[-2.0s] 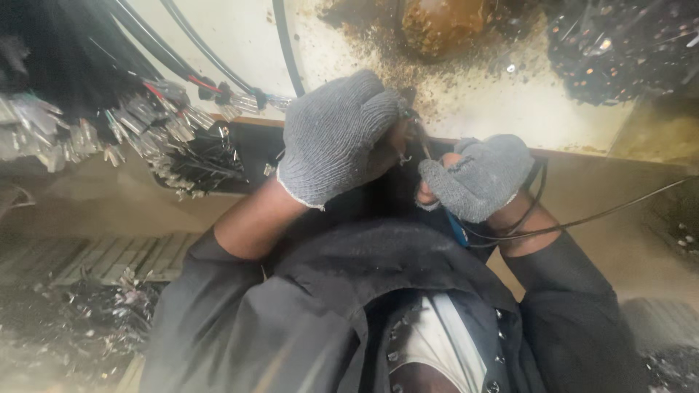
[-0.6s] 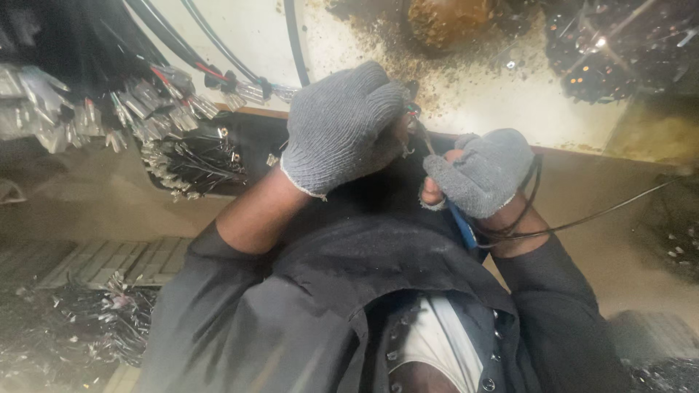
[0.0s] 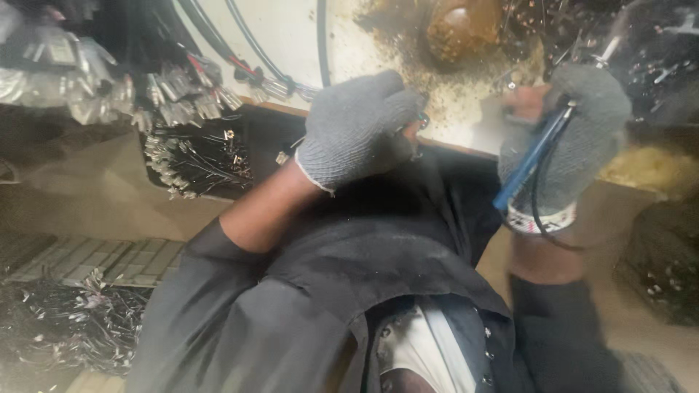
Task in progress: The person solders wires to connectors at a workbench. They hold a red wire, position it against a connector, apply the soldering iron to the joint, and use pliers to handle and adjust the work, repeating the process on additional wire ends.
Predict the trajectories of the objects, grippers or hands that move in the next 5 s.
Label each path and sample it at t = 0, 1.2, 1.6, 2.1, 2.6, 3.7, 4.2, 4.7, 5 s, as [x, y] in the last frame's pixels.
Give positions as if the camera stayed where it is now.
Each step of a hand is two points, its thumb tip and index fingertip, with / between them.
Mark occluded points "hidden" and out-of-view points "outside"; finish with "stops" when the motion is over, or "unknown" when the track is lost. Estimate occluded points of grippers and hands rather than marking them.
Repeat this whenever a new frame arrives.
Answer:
blue-handled soldering iron: [555, 124] [505, 143] [493, 154] [478, 150] [482, 146] [510, 119] [504, 131] [498, 142] [569, 195]
black cable with colored leads: [297, 143] [303, 140] [303, 140] [305, 140] [307, 140] [366, 142] hidden hidden hidden
black cable with colored leads: [322, 35] [322, 35] [322, 35] [322, 35] [322, 35] [322, 35] [335, 87] [350, 62] [414, 164]
small round black connector: [422, 120] [441, 113] [431, 123] [430, 121] [433, 115] hidden hidden hidden hidden
left hand: [411, 122]/[409, 112] [421, 126]/[408, 123] [423, 131]/[408, 124] [417, 132]/[411, 123] [424, 130]/[412, 123] [348, 149]/[354, 135] outside [349, 44]/[334, 54] [404, 164]/[404, 156]
right hand: [536, 108]/[556, 79] [446, 131]/[467, 117] [435, 133]/[445, 119] [438, 122]/[441, 118] [440, 116]/[447, 110] [462, 92]/[482, 95] [459, 136]/[450, 133] [446, 119]/[471, 110] [473, 178]/[492, 156]

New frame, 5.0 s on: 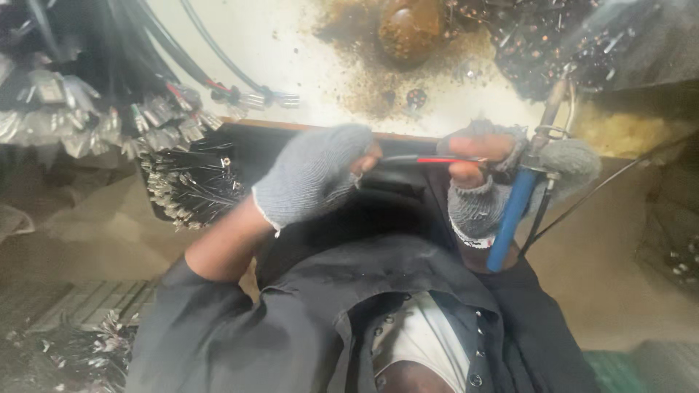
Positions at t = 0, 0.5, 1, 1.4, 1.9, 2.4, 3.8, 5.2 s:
blue-handled soldering iron: [530, 169] [470, 163] [474, 161] [470, 161] [465, 165] [465, 168] [479, 199] [441, 140]
black cable with colored leads: [382, 160] [384, 165] [391, 171] [387, 164] [387, 180] [390, 179] [378, 167] [351, 131]
small round black connector: [416, 98] [416, 98] [416, 98] [416, 98] [416, 98] [416, 98] [416, 98] [400, 117]
left hand: [372, 161]/[372, 154] [392, 173]/[387, 161] [388, 168]/[377, 169] [381, 148]/[376, 164] [381, 166]/[377, 186] [399, 174]/[396, 193] [400, 177]/[406, 144] [381, 123]/[371, 119]
right hand: [438, 165]/[456, 143] [398, 168]/[404, 154] [406, 171]/[411, 162] [400, 182]/[406, 163] [396, 179]/[404, 162] [395, 176]/[402, 161] [405, 178]/[417, 182] [388, 130]/[417, 123]

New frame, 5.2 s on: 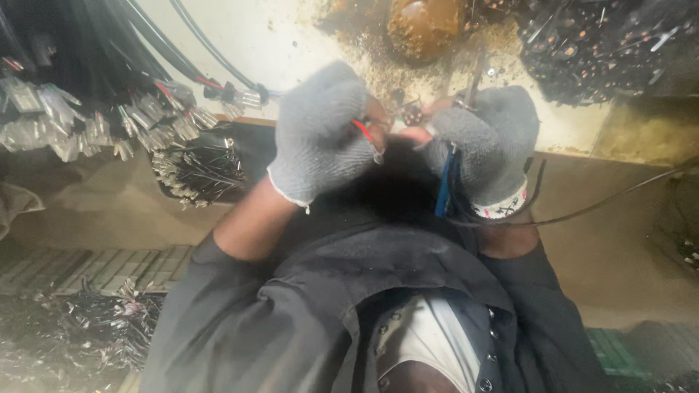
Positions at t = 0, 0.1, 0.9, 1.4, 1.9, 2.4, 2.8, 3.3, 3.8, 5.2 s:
blue-handled soldering iron: [457, 142] [461, 149] [463, 188] [444, 190] [444, 191] [476, 189] [486, 145] [498, 151] [503, 148] [509, 140]
black cable with colored leads: [358, 126] [372, 134] [394, 133] [397, 137] [398, 137] [395, 132] [391, 131] [409, 143] [402, 137] [359, 139]
small round black connector: [412, 114] [410, 115] [410, 115] [410, 115] [410, 115] [412, 114] [415, 109] [428, 121] [426, 104] [406, 99]
left hand: [391, 122]/[379, 119] [406, 139]/[382, 131] [394, 141]/[394, 117] [393, 140]/[393, 120] [396, 142]/[391, 122] [396, 140]/[393, 121] [396, 136]/[400, 104] [402, 150]/[408, 138] [408, 159]/[402, 143] [389, 160]/[373, 147]
right hand: [398, 128]/[431, 122] [389, 146]/[434, 113] [441, 172]/[443, 159] [434, 178]/[432, 186] [427, 171]/[430, 191] [446, 156]/[454, 158] [427, 144]/[441, 138] [423, 150]/[435, 143] [423, 150]/[439, 148] [434, 125]/[451, 106]

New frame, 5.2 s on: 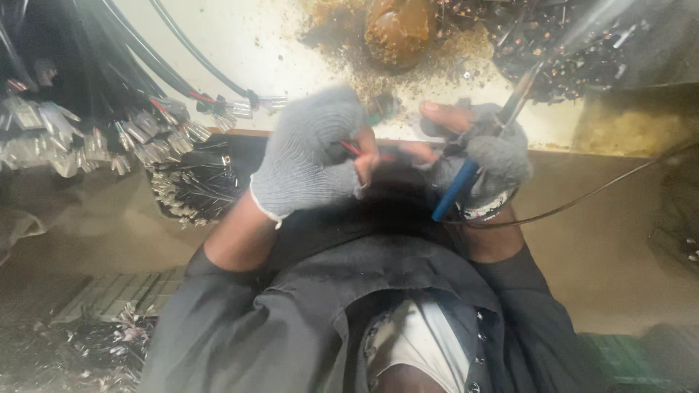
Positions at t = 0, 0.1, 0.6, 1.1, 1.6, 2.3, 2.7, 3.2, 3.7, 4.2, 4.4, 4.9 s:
blue-handled soldering iron: [487, 140] [484, 147] [437, 143] [445, 133] [456, 158] [431, 189] [432, 186] [432, 188] [475, 139] [452, 177] [445, 188] [441, 185]
black cable with colored leads: [345, 145] [355, 157] [379, 147] [382, 115] [385, 113] [388, 117] stops
small round black connector: [387, 106] [402, 129] [397, 138] [394, 117] stops
left hand: [375, 164]/[359, 153] [386, 186]/[367, 171] [388, 151]/[368, 146] [386, 127]/[377, 121] [386, 115]/[376, 118] [386, 135]/[381, 116] [383, 121]/[376, 118] [383, 118]/[379, 117] [387, 114]/[379, 116] [386, 115]/[380, 117] [389, 120]/[377, 118] [390, 121]/[381, 115]
right hand: [415, 129]/[430, 111] [408, 137]/[422, 117] [393, 133]/[401, 127] [396, 130]/[412, 115] [401, 149]/[416, 124] [417, 167]/[422, 184] [413, 165]/[420, 175] [420, 169]/[424, 184] [442, 160]/[438, 130] [432, 153]/[437, 147] [427, 179]/[433, 163] [411, 175]/[421, 162]

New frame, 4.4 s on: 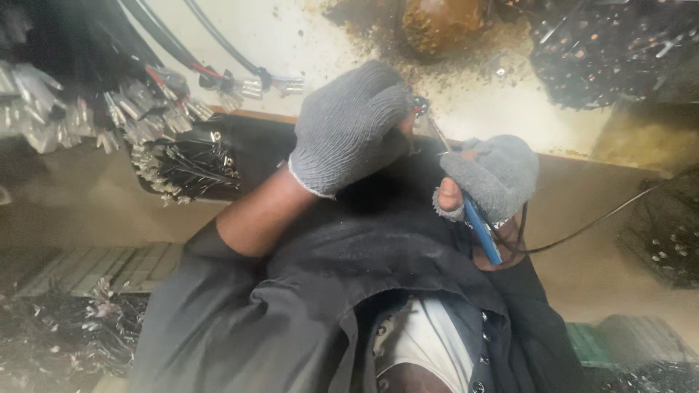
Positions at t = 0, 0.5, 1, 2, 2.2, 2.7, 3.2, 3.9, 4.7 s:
blue-handled soldering iron: [463, 188] [461, 185] [480, 142] [493, 122] [558, 116] [554, 19] [504, 134] [456, 121] [505, 159]
black cable with colored leads: [414, 107] [414, 107] [412, 103] [345, 128] [463, 68] hidden hidden hidden hidden
black cable with colored leads: [215, 35] [215, 35] [215, 35] [215, 35] [215, 35] [215, 35] [215, 35] outside [396, 168]
small round black connector: [421, 106] [420, 106] [417, 102] [424, 102] [522, 15] hidden hidden hidden hidden
small round black connector: hidden hidden hidden hidden hidden hidden [424, 135] [414, 100] [421, 107]
left hand: [411, 111]/[400, 109] [412, 112]/[404, 106] [404, 110]/[396, 111] [327, 148]/[332, 130] [379, 57]/[395, 39] [409, 137]/[408, 123] [402, 134]/[407, 126] [245, 9]/outside [361, 193]/[402, 148]
right hand: [447, 178]/[451, 160] [430, 173]/[441, 160] [440, 135]/[448, 148] [437, 111]/[460, 93] [475, 100]/[553, 89] outside [436, 130]/[454, 115] [407, 109]/[440, 102] [417, 163]/[434, 153]

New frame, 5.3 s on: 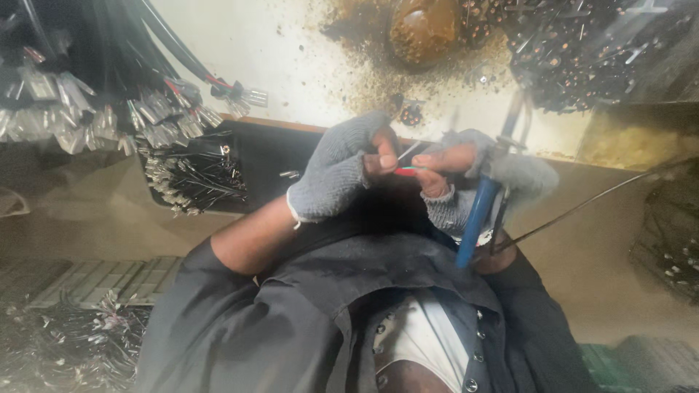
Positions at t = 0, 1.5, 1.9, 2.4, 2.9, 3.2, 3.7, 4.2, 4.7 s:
blue-handled soldering iron: [491, 177] [463, 137] [455, 134] [472, 158] [456, 189] [453, 186] [439, 192] [454, 187] [443, 189]
black cable with colored leads: [391, 168] [362, 39] [376, 37] [384, 118] [393, 117] stops
left hand: [389, 162]/[387, 162] [388, 64]/[377, 50] [395, 55]/[384, 35] [392, 126]/[395, 114] [389, 123]/[387, 114] [390, 128]/[390, 115] [394, 136]/[395, 117] [395, 127]/[391, 117] [397, 129]/[393, 116]
right hand: [418, 166]/[428, 157] [408, 119]/[441, 116] [404, 126]/[427, 117] [439, 182]/[444, 147] [431, 176]/[436, 159] [429, 175]/[436, 156] [425, 171]/[429, 188] [424, 176]/[432, 155] [422, 172]/[427, 155]

